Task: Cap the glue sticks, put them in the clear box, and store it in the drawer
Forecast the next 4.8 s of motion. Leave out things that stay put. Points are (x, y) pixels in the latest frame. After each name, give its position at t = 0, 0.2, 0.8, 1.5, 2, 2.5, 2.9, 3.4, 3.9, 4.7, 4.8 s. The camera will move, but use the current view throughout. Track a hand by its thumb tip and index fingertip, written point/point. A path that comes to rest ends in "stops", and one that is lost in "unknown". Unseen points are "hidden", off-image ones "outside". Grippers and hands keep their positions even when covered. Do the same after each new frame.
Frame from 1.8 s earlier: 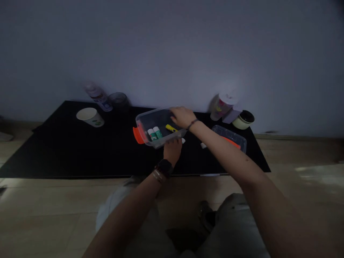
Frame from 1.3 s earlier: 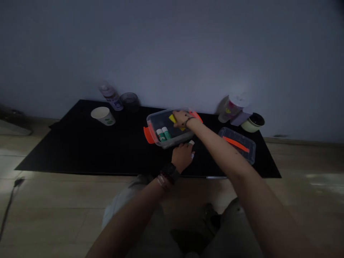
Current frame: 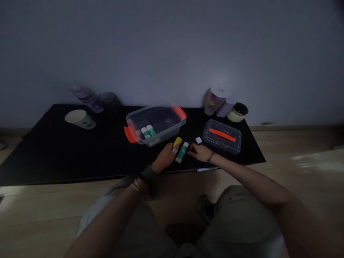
yellow glue stick: (176, 145) (186, 151) (184, 153) (180, 163) (176, 154) (182, 146) (189, 140) (187, 137) stops
green glue stick: (152, 133) (152, 133) (152, 133) (152, 133) (152, 133) (152, 133) (152, 133) (152, 133) (148, 128) (182, 156) (183, 161)
yellow glue stick cap: (179, 140) (189, 148) (189, 147) (189, 154) (195, 139) (195, 133) stops
white glue stick cap: (149, 128) (149, 128) (149, 128) (149, 128) (149, 128) (149, 128) (149, 128) (149, 128) (148, 125) (190, 147) (191, 151)
left hand: (178, 145)/(177, 151) (185, 154)/(185, 155) (187, 151)/(186, 161) (188, 152)/(188, 166) (181, 147)/(182, 155) (187, 155)/(186, 145) (165, 139)/(172, 133) (154, 134)/(157, 132) (154, 138)/(157, 130) (187, 155)/(189, 159) (188, 155)/(189, 163)
right hand: (187, 152)/(190, 152) (185, 141)/(188, 146) (179, 147)/(188, 151) (182, 148)/(194, 157) (192, 142)/(197, 139) (179, 149)/(184, 150) (186, 140)/(193, 139) (166, 109)/(169, 109) (153, 133)/(148, 131) (181, 145)/(188, 145) (184, 147)/(193, 148)

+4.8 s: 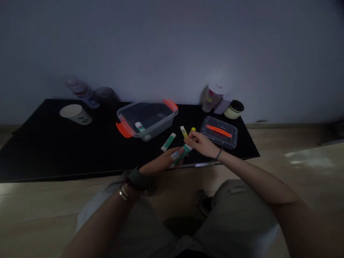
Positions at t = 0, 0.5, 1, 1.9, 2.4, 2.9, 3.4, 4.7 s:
green glue stick: (182, 154) (169, 164) (178, 147) (189, 121) (191, 124) stops
green glue stick: (142, 130) (142, 130) (142, 130) (142, 130) (142, 129) (148, 112) (186, 149) hidden
white glue stick cap: (189, 145) (226, 111) (193, 134) stops
white glue stick cap: (138, 125) (138, 125) (138, 125) (138, 125) (138, 125) (143, 99) (195, 138) (213, 119)
left hand: (186, 149)/(188, 157) (174, 152)/(178, 168) (184, 148)/(182, 147) (185, 152)/(185, 146) (185, 155)/(191, 150) (172, 140)/(174, 136) (185, 151)/(184, 159) unknown
right hand: (183, 141)/(191, 142) (222, 106)/(221, 110) (192, 133)/(192, 128) (193, 125)/(193, 122) (140, 123)/(135, 121) (145, 111)/(139, 108) (186, 135)/(193, 138) (211, 118)/(213, 120)

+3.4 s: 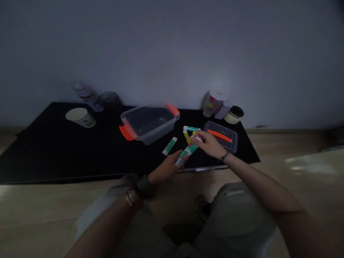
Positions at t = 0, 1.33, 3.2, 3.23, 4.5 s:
green glue stick: (187, 153) hidden (167, 139) stops
white glue stick cap: (196, 143) (213, 124) hidden hidden (181, 136)
right hand: (188, 140)/(194, 142) (212, 123)/(213, 125) (189, 136)/(190, 154) (195, 130)/(194, 151) (205, 131)/(201, 146)

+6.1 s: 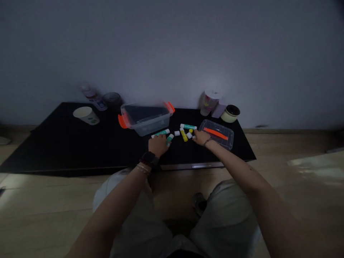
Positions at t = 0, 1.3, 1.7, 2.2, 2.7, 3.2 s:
green glue stick: (168, 140) (181, 142) (183, 142) (184, 136) stops
white glue stick cap: (194, 138) (189, 134) (189, 136) (188, 131) stops
left hand: (170, 142)/(165, 139) (180, 145)/(182, 140) (185, 145)/(185, 141) (183, 140)/(182, 133) (188, 139)/(186, 144) (185, 142)/(183, 139)
right hand: (193, 139)/(195, 133) (184, 134)/(190, 137) (185, 131)/(190, 138) (186, 126)/(187, 135) (192, 126)/(190, 131) (187, 129)/(190, 133)

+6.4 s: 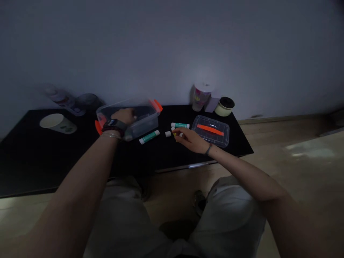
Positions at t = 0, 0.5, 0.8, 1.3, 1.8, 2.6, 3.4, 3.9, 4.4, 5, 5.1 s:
green glue stick: (149, 136) (155, 135) (153, 135) (155, 135) (157, 139) (169, 143) (173, 136) (171, 138) (174, 139) stops
white glue stick cap: (114, 119) (106, 133) stops
white glue stick cap: (168, 134) (168, 134) (168, 134) (165, 135) (168, 132) (176, 138) (177, 135) (177, 133) (180, 135) stops
left hand: (141, 113)/(139, 111) (156, 138)/(157, 132) (153, 139)/(152, 135) (155, 138)/(155, 135) (160, 142)/(163, 136) (175, 143)/(172, 149) (174, 140)/(173, 132) (177, 139)/(178, 138) (178, 141)/(177, 137) (178, 141)/(176, 141) (180, 138)/(177, 145)
right hand: (175, 138)/(172, 134) (181, 136)/(179, 133) (174, 137)/(172, 132) (168, 136)/(167, 132) (169, 136)/(167, 130) (174, 131)/(180, 139) unknown

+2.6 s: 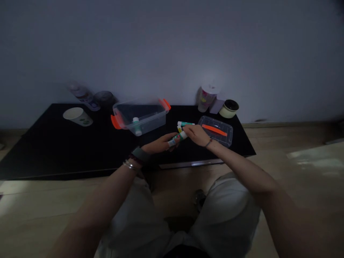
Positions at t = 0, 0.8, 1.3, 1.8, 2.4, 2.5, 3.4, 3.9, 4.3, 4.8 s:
green glue stick: (177, 138) (180, 133) (178, 134) (181, 135) (181, 136) (180, 136) (160, 119) (143, 114) (144, 122) (143, 132)
white glue stick cap: (184, 134) (184, 132) (185, 130) (187, 132) (186, 132) (186, 133) (165, 111) (140, 105) (143, 116) (142, 126)
clear box with orange latches: (141, 117) (141, 117) (141, 117) (141, 117) (141, 117) (141, 117) (141, 117) (141, 117) (141, 121) (142, 124)
left hand: (183, 138)/(179, 145) (181, 137)/(180, 130) (183, 136)/(184, 136) (184, 138)/(183, 135) (184, 138)/(182, 138) (186, 135)/(183, 141) (163, 121)/(161, 117) (145, 113)/(138, 100) (152, 119)/(147, 117) (151, 123)/(144, 124)

